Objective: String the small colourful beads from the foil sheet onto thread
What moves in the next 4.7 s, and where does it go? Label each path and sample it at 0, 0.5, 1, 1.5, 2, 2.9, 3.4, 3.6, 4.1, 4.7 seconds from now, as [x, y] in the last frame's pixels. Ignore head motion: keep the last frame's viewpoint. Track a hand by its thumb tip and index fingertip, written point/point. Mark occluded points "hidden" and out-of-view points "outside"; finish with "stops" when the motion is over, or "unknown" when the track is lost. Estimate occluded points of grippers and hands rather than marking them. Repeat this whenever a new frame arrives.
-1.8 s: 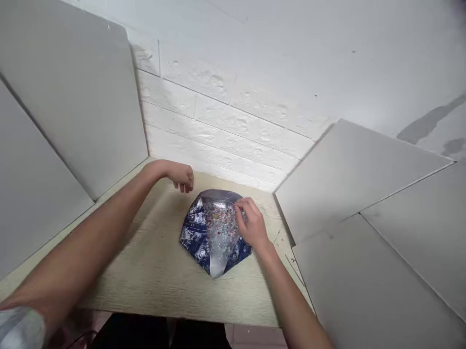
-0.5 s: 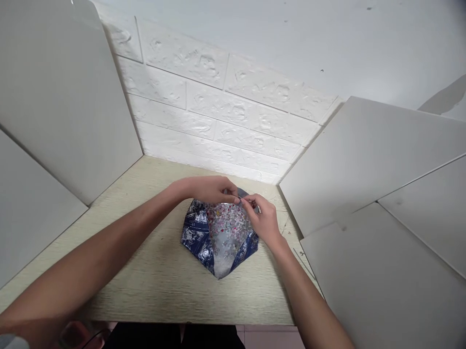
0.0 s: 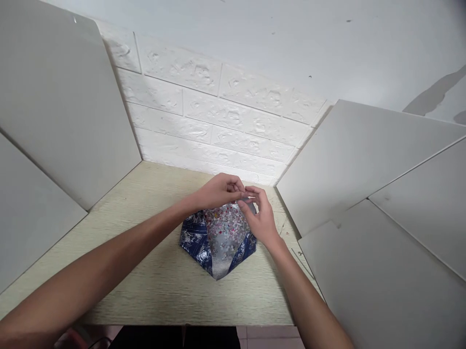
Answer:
thin beading thread: [242, 196] [234, 201] [234, 207] [236, 210] [234, 208] [238, 212] stops
left hand: [244, 196]/[244, 198] [233, 201]/[231, 202] [222, 235]/[221, 233] [227, 236]/[225, 240] [230, 216]/[232, 217] stops
right hand: [240, 202]/[245, 190] [237, 205]/[235, 206] [236, 208]/[236, 210] [238, 212]/[237, 212] [239, 212]/[235, 210] [241, 214]/[242, 217] stops

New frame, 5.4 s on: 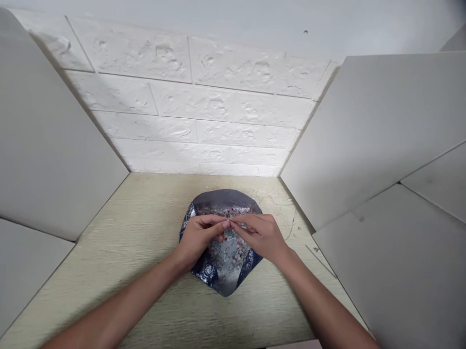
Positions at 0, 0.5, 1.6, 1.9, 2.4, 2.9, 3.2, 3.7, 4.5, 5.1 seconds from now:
left hand: [232, 225]/[231, 226] [230, 221]/[233, 229] [133, 156]/[134, 161] [233, 221]/[236, 224] [230, 220]/[232, 219] [230, 224]/[229, 215] [228, 219]/[229, 219] [229, 223]/[229, 215] stops
right hand: [236, 225]/[230, 224] [235, 225]/[229, 220] [235, 234]/[232, 218] [227, 240]/[225, 215] [231, 226]/[226, 215] [238, 220]/[233, 220] [240, 221]/[239, 220] [239, 222]/[236, 220] [240, 224]/[237, 225] [241, 224]/[238, 225]

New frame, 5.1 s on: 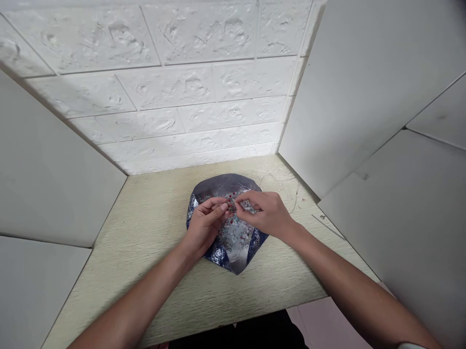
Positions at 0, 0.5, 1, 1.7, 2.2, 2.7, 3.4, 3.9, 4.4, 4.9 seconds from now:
thin beading thread: [233, 202] [233, 203] [230, 205] [214, 197] [244, 215] [240, 204] [193, 194] [226, 205] [245, 186] [246, 189]
left hand: [228, 206]/[226, 201] [230, 208]/[228, 204] [230, 209]/[227, 208] [181, 179]/[177, 183] [259, 247]/[282, 252] [247, 232]/[254, 230] [99, 181]/[99, 177] [222, 208]/[224, 207] [232, 222]/[230, 218] [247, 238]/[248, 224]

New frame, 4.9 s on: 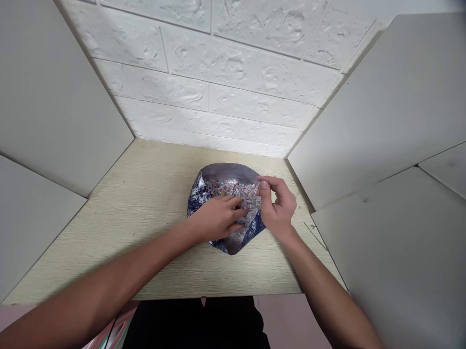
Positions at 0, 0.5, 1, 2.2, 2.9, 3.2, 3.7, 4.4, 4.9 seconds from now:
thin beading thread: [259, 180] [246, 189] [243, 194] [239, 195] [238, 196] [237, 190] [239, 198] [236, 192] [237, 187]
left hand: [243, 226]/[246, 214] [240, 199]/[241, 198] [239, 197]/[236, 191] [239, 198]/[238, 196] [240, 199]/[235, 199] [232, 189]/[228, 189] [153, 125]/[145, 130] [236, 193]/[237, 193] [235, 186]/[233, 191]
right hand: [264, 185]/[258, 180] [250, 193]/[246, 191] [246, 197]/[244, 200] [242, 197]/[240, 201] [240, 197]/[241, 205] [244, 193]/[242, 194] [244, 201]/[244, 204] [239, 198]/[233, 188] [243, 193]/[239, 193]

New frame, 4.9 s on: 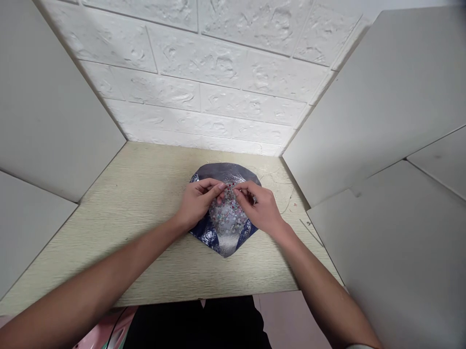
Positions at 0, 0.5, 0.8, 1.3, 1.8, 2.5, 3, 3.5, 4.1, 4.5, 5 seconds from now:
thin beading thread: [231, 187] [234, 189] [235, 189] [234, 190] [234, 190] [233, 193] [233, 192] [233, 194] [217, 181] [207, 176] [228, 191]
left hand: [228, 186]/[227, 191] [229, 192]/[230, 185] [230, 193]/[228, 188] [230, 194]/[229, 188] [231, 195]/[228, 189] [231, 196]/[230, 191] [233, 196]/[229, 195] [234, 197]/[228, 197] [199, 165]/[192, 167] [163, 148]/[160, 154] [227, 194]/[227, 195]

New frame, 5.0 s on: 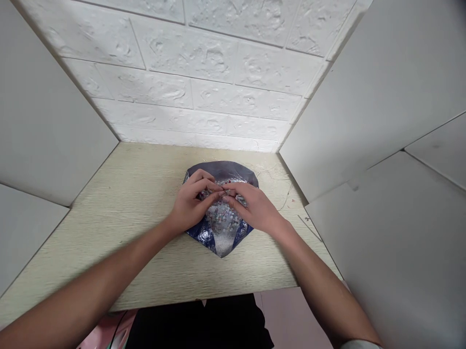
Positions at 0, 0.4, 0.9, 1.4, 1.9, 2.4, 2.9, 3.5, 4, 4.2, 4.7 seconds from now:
thin beading thread: [223, 190] [239, 181] [233, 184] [230, 186] [230, 186] [229, 185] [227, 189] [226, 192] stops
left hand: [221, 192]/[221, 193] [225, 207]/[225, 206] [224, 209]/[227, 201] [224, 204]/[229, 205] [223, 198]/[226, 201] [225, 196]/[225, 197] [225, 193]/[224, 195] [225, 199]/[227, 203] [223, 202]/[226, 205] stops
right hand: [226, 199]/[219, 191] [240, 185]/[236, 186] [234, 189]/[231, 188] [232, 190]/[229, 190] [232, 191]/[229, 189] [233, 191]/[227, 188] [232, 193]/[226, 191] [229, 193]/[227, 195] [229, 195]/[227, 196] stops

